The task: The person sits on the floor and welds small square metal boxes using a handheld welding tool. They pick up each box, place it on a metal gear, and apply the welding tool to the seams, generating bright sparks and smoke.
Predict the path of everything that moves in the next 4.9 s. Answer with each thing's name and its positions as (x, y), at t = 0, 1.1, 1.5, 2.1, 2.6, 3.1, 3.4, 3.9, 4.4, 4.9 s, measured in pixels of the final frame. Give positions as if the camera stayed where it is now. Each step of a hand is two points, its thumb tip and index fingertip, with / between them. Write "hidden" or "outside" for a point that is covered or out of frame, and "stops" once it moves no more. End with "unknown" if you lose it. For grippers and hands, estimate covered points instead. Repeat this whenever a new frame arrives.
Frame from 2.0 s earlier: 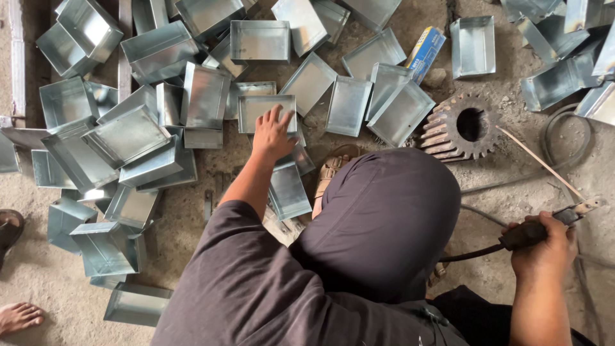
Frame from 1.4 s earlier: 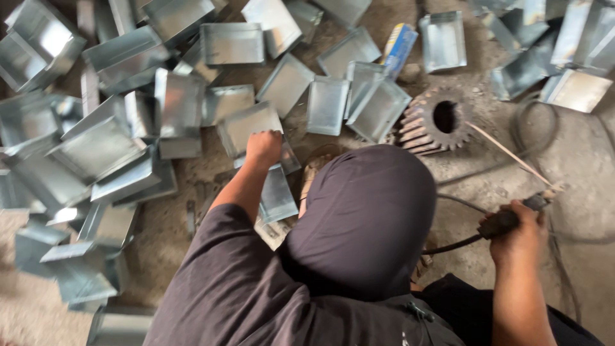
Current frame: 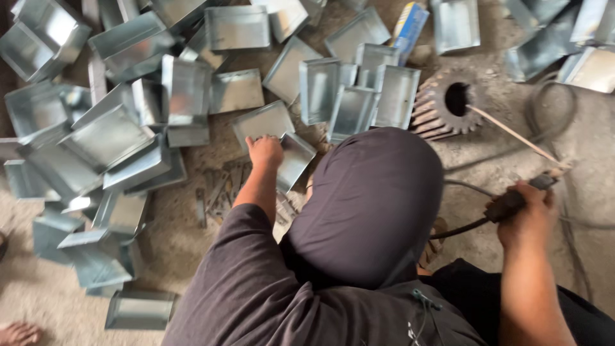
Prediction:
welding electrode holder with rod: (522, 195) (576, 217) (594, 195) (614, 204) outside outside (608, 220) (573, 199) (565, 194) (558, 189)
open galvanized metal box: (395, 96) (395, 96) (395, 96) (382, 90) (468, 93) (439, 107) (432, 105) (451, 92) stops
open galvanized metal box: (263, 127) (390, 67) stops
open galvanized metal box: (293, 161) (332, 96) (363, 114) stops
left hand: (273, 145)/(273, 145) (341, 66)/(319, 52) (413, 33)/(406, 19) (366, 119)/(363, 118) (462, 101)/(468, 92) (455, 100)/(474, 66) (433, 81)/(434, 71) (434, 94)/(447, 71) (434, 87)/(453, 68) (436, 89)/(450, 65)
right hand: (522, 185)/(527, 184) (570, 213)/(579, 207) (596, 189)/(603, 179) (610, 198)/outside outside (612, 225)/outside (596, 208)/(611, 212) (540, 196)/(573, 194) (529, 193)/(569, 190) (522, 192)/(573, 183)

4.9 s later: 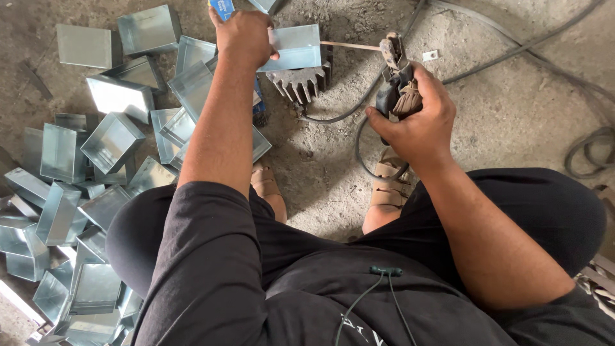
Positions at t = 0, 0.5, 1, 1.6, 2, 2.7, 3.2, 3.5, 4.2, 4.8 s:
welding electrode holder with rod: (395, 83) (395, 81) (411, 72) (422, 65) (406, 70) (395, 73) (397, 71) (396, 70) (410, 63) (421, 57)
left hand: (276, 58)/(268, 28) (275, 54)/(261, 24) (275, 56)/outside (276, 71)/(284, 61) (269, 45)/(276, 25) (271, 56)/(277, 37) (261, 43)/(268, 29) (266, 49)/(273, 33) (279, 60)/(282, 37) (255, 48)/(224, 60)
right hand: (369, 109)/(401, 68) (369, 107)/(393, 81) (381, 98)/(413, 68) (390, 90)/(422, 55) (377, 95)/(412, 59) (369, 97)/(408, 56) (376, 94)/(402, 57) (374, 95)/(396, 62) (379, 88)/(413, 52) (389, 78)/(422, 46)

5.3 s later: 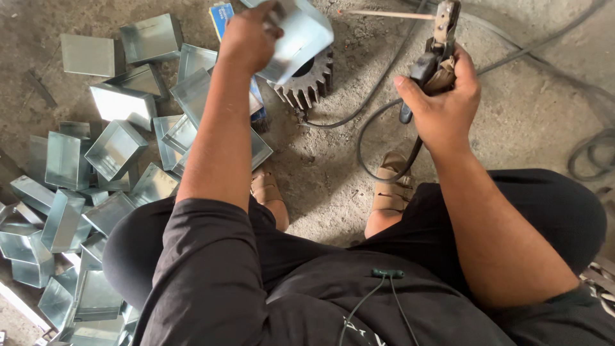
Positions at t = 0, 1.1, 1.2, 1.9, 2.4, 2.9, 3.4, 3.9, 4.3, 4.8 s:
welding electrode holder with rod: (434, 58) (410, 85) (410, 84) (411, 80) (408, 84) (407, 85) (408, 83) (418, 77) (429, 72) (405, 78)
open galvanized metal box: (293, 40) (297, 57) (298, 56) (298, 56) (298, 56) (298, 57) (297, 56) stops
left hand: (272, 36)/(277, 16) (279, 63)/(280, 39) (279, 63)/(279, 41) (279, 64)/(279, 36) (281, 66)/(273, 29) (282, 67)/(272, 31) (270, 55)/(261, 11) (281, 57)/(269, 5) (275, 73)/(285, 70) (273, 55)/(278, 39)
right hand: (400, 77)/(432, 52) (385, 107)/(412, 87) (384, 106)/(412, 87) (390, 108)/(407, 81) (383, 108)/(410, 85) (380, 107)/(407, 89) (386, 107)/(403, 81) (390, 98)/(419, 82) (396, 93)/(428, 76) (378, 100)/(406, 81)

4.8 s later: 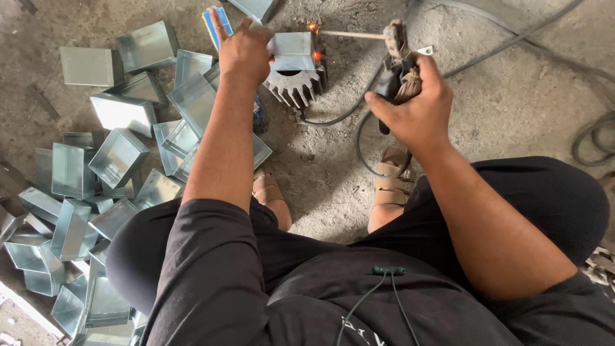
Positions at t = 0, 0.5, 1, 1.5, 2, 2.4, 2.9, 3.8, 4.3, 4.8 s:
welding electrode holder with rod: (396, 70) (380, 75) (378, 73) (380, 70) (412, 49) (429, 35) (456, 30) (414, 57) (422, 54) (444, 59)
open galvanized metal box: (289, 52) (288, 51) (289, 52) (288, 53) (287, 53) (287, 71) outside hidden hidden hidden
open galvanized metal box: (194, 102) (194, 102) (194, 102) (194, 102) (194, 102) (194, 102) (195, 101) (196, 100) (268, 40) (299, 61)
left hand: (266, 56)/(270, 40) (269, 57)/(269, 41) (268, 49)/(266, 44) (269, 51)/(267, 40) (271, 59)/(270, 41) (270, 79)/(272, 55) outside (237, 108)/(224, 105) (275, 70)/(268, 65) (288, 60)/(265, 31)
right hand: (371, 94)/(398, 73) (354, 96)/(381, 67) (354, 94)/(378, 67) (355, 91)/(377, 67) (382, 64)/(410, 48) (396, 47)/(424, 31) (430, 32)/(454, 24) (394, 52)/(415, 45) (401, 49)/(423, 48) (423, 56)/(441, 54)

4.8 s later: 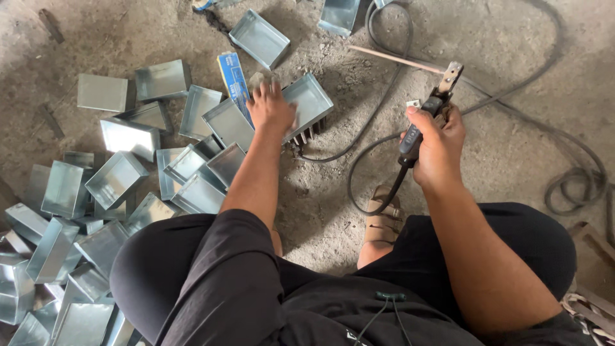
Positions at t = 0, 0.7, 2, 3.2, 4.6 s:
welding electrode holder with rod: (429, 113) (391, 117) (382, 125) (435, 119) (369, 122)
open galvanized metal box: (303, 104) (286, 105) (291, 101) (291, 97) (291, 95)
left hand: (291, 102)/(274, 77) (264, 113)/(272, 93) (271, 108)/(273, 87) (273, 98)/(270, 70) (265, 94)/(276, 79)
right hand: (412, 109)/(426, 109) (367, 134)/(397, 108) (359, 142)/(384, 125) (460, 99)/(438, 99) (348, 145)/(376, 111)

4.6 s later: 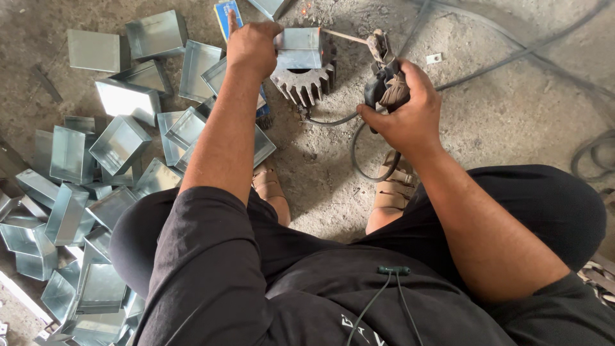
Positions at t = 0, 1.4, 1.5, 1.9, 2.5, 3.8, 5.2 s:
welding electrode holder with rod: (384, 79) (408, 62) (409, 62) (411, 62) (413, 63) (395, 79) (396, 98)
open galvanized metal box: (296, 49) (294, 52) (297, 49) (285, 60) (298, 55) stops
left hand: (268, 49)/(280, 30) (268, 57)/(278, 37) (270, 68)/(281, 50) (262, 60)/(223, 59) (298, 57)/(297, 29) (277, 60)/(280, 39) (275, 59)/(276, 43)
right hand: (359, 106)/(393, 66) (377, 86)/(410, 48) (377, 84)/(411, 48) (378, 84)/(413, 47) (385, 84)/(413, 54) (372, 105)/(395, 73) (372, 122)/(403, 91)

